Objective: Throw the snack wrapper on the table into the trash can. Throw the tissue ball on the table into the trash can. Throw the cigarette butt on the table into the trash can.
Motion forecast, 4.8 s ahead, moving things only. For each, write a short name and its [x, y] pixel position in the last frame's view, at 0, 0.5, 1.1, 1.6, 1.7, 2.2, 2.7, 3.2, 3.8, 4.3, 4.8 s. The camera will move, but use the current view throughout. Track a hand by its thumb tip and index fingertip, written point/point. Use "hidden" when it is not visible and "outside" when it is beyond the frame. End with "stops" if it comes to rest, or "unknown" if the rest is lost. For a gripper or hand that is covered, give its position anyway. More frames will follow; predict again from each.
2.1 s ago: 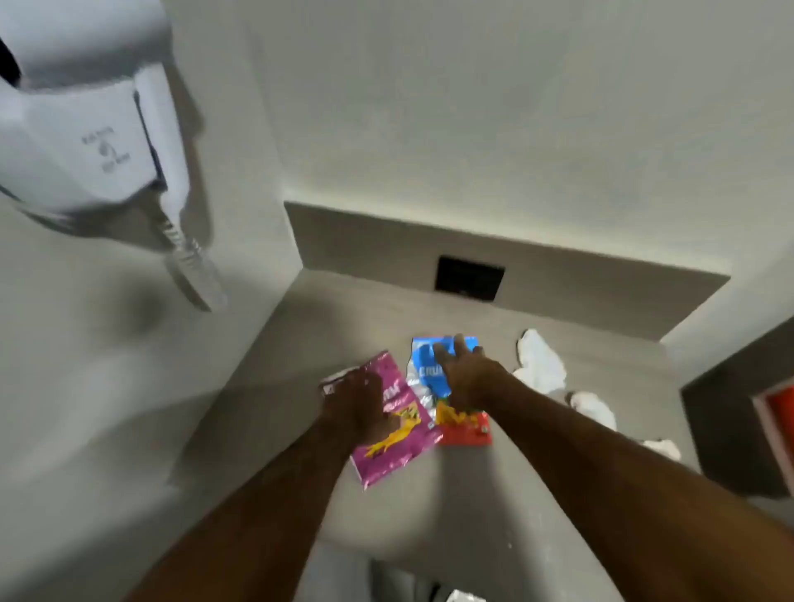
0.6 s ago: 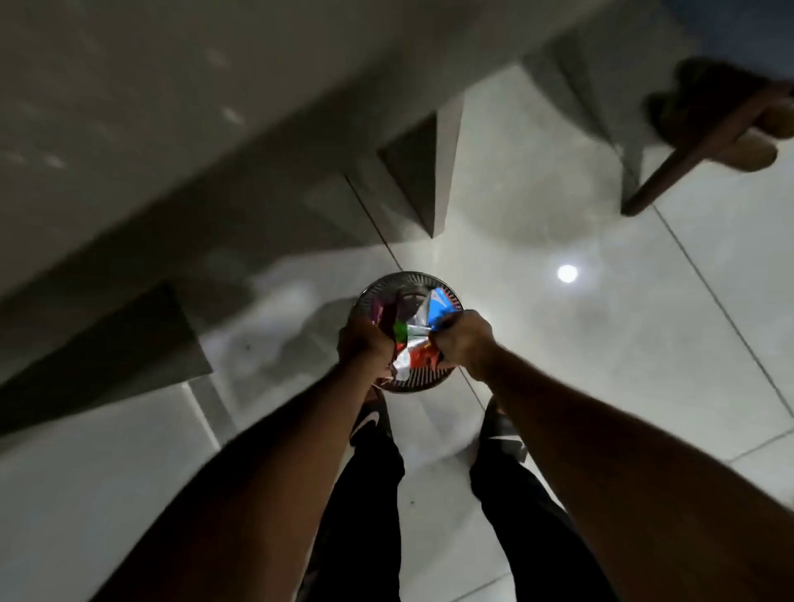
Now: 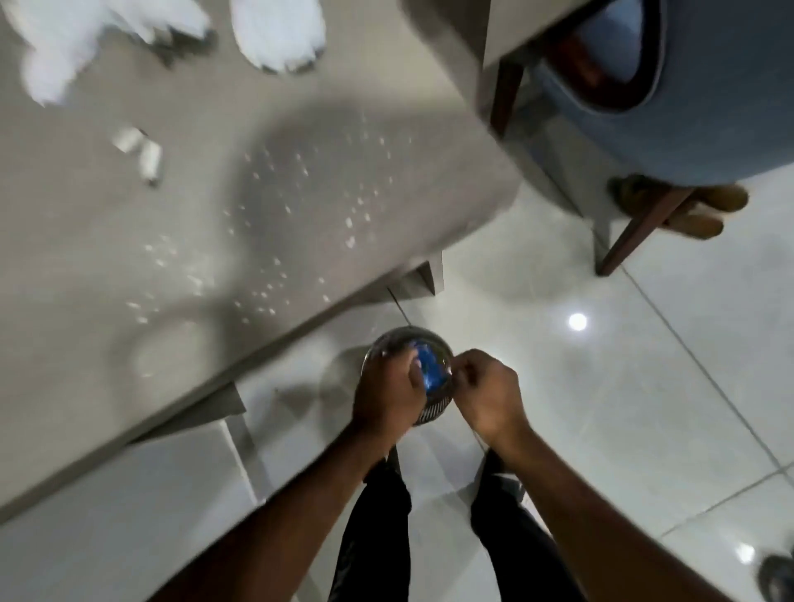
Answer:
large bunch of white tissue: [68, 37] [68, 37] [112, 39] [272, 172] [398, 342] [405, 388] [414, 367] stops
small white tissue ball: [278, 31] [287, 29] [340, 92] [383, 142] [503, 230] [430, 390] hidden hidden hidden hidden hidden
short cigarette butt: [128, 139] [128, 139] [128, 139] [128, 139] [128, 139] hidden hidden hidden hidden [93, 176] [379, 363]
long cigarette butt: [150, 161] [150, 161] [150, 161] [150, 161] [150, 161] hidden hidden hidden hidden [240, 244] [446, 384]
left hand: [414, 361]/[416, 351] outside [80, 41]/outside [142, 179]/[190, 98] [277, 407]/[345, 278] [406, 399]/[398, 390] [408, 373]/[413, 356] [43, 105]/[85, 130] [101, 158]/[129, 171] [84, 177]/[80, 164] [394, 388]/[394, 388]
right hand: [460, 374]/[451, 376] outside [257, 46]/[263, 34] [322, 121]/[283, 84] [470, 249]/[448, 212] [429, 405]/[423, 404] [443, 380]/[437, 380] [277, 216]/[271, 179] [146, 152]/[170, 161] [220, 261]/[231, 261] [439, 388]/[448, 388]

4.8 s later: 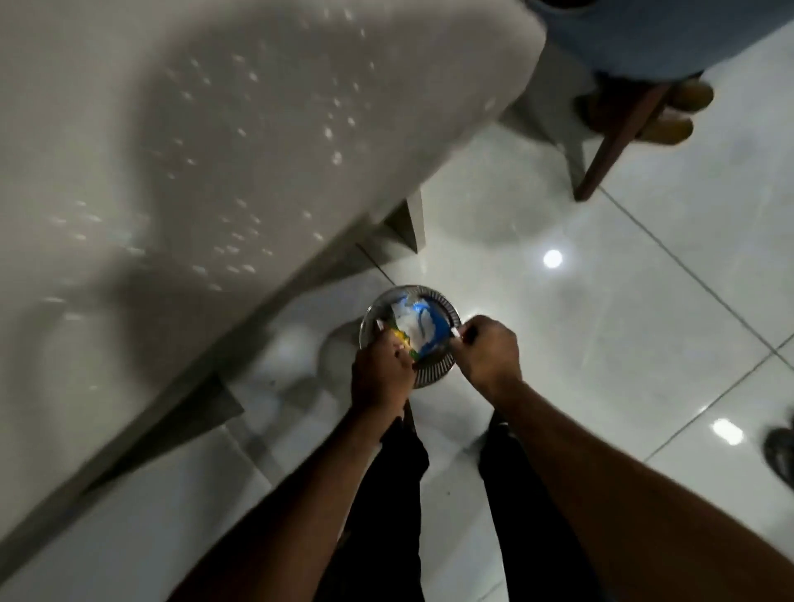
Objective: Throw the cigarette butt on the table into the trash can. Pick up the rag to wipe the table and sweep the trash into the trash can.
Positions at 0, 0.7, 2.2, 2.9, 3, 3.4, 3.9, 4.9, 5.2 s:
pink-orange rag: outside outside hidden [504, 337] [485, 342] [477, 338] [590, 389] [278, 425] outside
metal mesh trash can: [411, 335] [411, 335] [411, 335] [411, 335] [409, 334] [406, 333] [377, 389] [361, 476] [324, 485]
right hand: [449, 338]/[459, 337] outside unknown

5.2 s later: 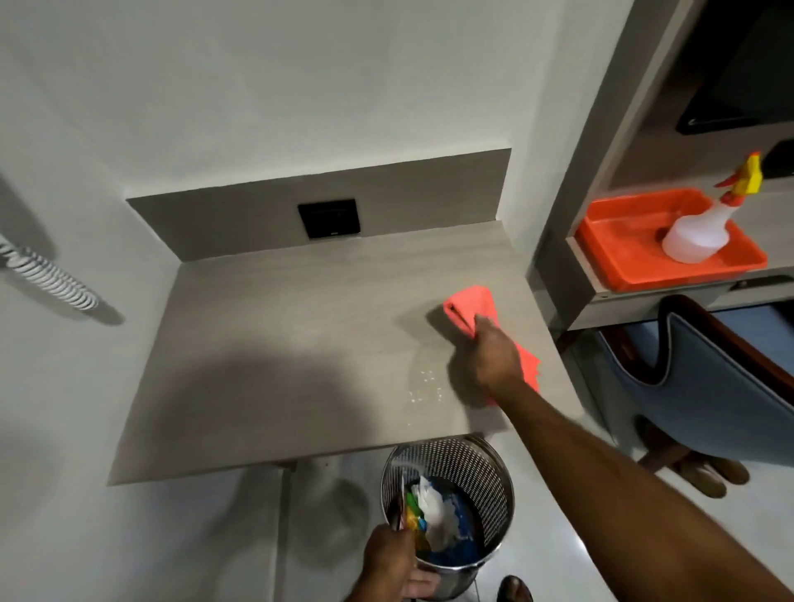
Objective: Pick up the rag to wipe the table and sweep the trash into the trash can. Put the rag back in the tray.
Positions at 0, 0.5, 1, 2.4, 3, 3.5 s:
pink-orange rag: [484, 329] [432, 518] [490, 538] [574, 484] [708, 277] [649, 226]
metal mesh trash can: [447, 506] [403, 523] [451, 541] [528, 535] hidden hidden
left hand: [416, 512]/[423, 547] [374, 532]/[376, 556] [419, 565]/[427, 584] [564, 488]/[550, 478] [726, 221]/[725, 189] [627, 219]/[630, 211]
right hand: [479, 348]/[478, 324] [443, 530]/[417, 506] [504, 559]/[490, 522] [563, 525]/[577, 490] [714, 315]/[705, 308] [671, 241]/[664, 235]

